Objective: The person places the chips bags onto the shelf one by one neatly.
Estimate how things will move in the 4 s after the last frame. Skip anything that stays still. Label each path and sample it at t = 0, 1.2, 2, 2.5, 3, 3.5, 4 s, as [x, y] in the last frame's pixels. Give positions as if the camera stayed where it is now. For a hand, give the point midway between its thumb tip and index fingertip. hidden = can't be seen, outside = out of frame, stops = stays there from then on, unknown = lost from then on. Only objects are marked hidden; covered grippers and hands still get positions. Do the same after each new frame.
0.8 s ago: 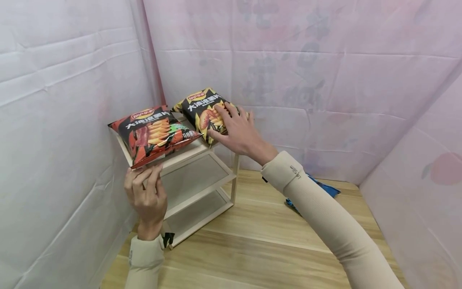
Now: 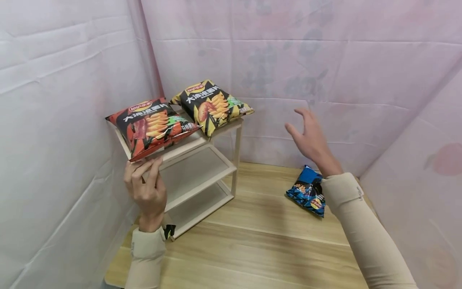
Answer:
blue chips bag: [309, 191] [314, 187] [313, 189] [313, 190] [309, 188] [299, 198] [297, 200]
right hand: [298, 114] [324, 197] [326, 200] [328, 200] [328, 200] [319, 209] [319, 213]

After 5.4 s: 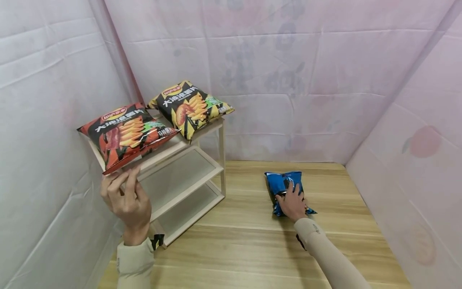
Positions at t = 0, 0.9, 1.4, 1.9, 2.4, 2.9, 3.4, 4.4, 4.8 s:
blue chips bag: [287, 193] [288, 197] [287, 199] [287, 199] [287, 198] [288, 196] [288, 198] [287, 202] [289, 203]
right hand: [293, 191] [297, 198] [297, 200] [290, 193] [286, 195] [289, 191] [288, 195] [291, 191] [288, 197]

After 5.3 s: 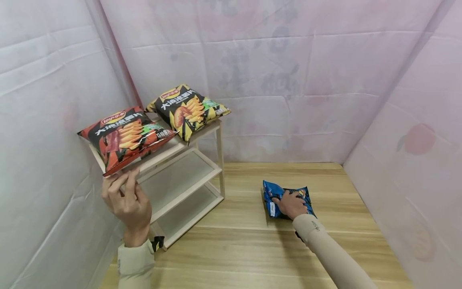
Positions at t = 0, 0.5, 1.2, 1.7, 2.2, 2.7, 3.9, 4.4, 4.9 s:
right hand: [290, 197] [294, 197] [287, 194] [284, 198] [283, 203] [283, 206] [283, 199] stops

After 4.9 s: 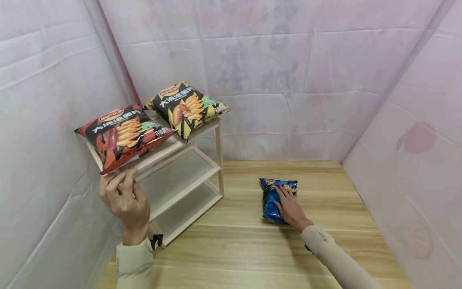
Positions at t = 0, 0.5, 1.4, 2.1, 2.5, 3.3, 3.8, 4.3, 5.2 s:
blue chips bag: [279, 201] [279, 204] [280, 203] [282, 203] [282, 201] [278, 194] [277, 186] [277, 194] [280, 198]
right hand: [284, 196] [283, 202] [282, 218] [280, 215] [283, 210] [287, 200] [292, 192] [291, 194] [294, 203]

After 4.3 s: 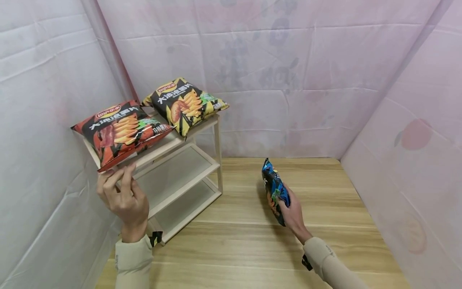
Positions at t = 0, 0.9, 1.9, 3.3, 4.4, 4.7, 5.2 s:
blue chips bag: [276, 191] [279, 195] [288, 196] [291, 201] stops
right hand: [289, 191] [293, 200] [311, 200] [298, 216] [289, 213] stops

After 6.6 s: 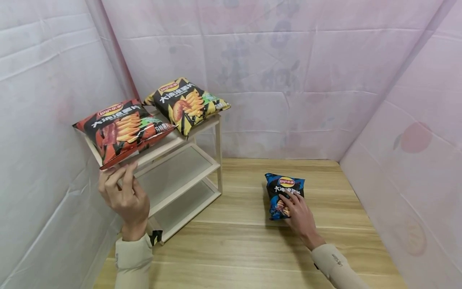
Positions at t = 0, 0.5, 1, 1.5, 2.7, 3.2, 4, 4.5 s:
blue chips bag: [286, 197] [276, 194] [268, 192] [263, 191] [251, 192] [242, 192] [225, 193] [215, 193]
right hand: [290, 209] [283, 206] [275, 204] [271, 205] [259, 206] [250, 207] [236, 208] [227, 209]

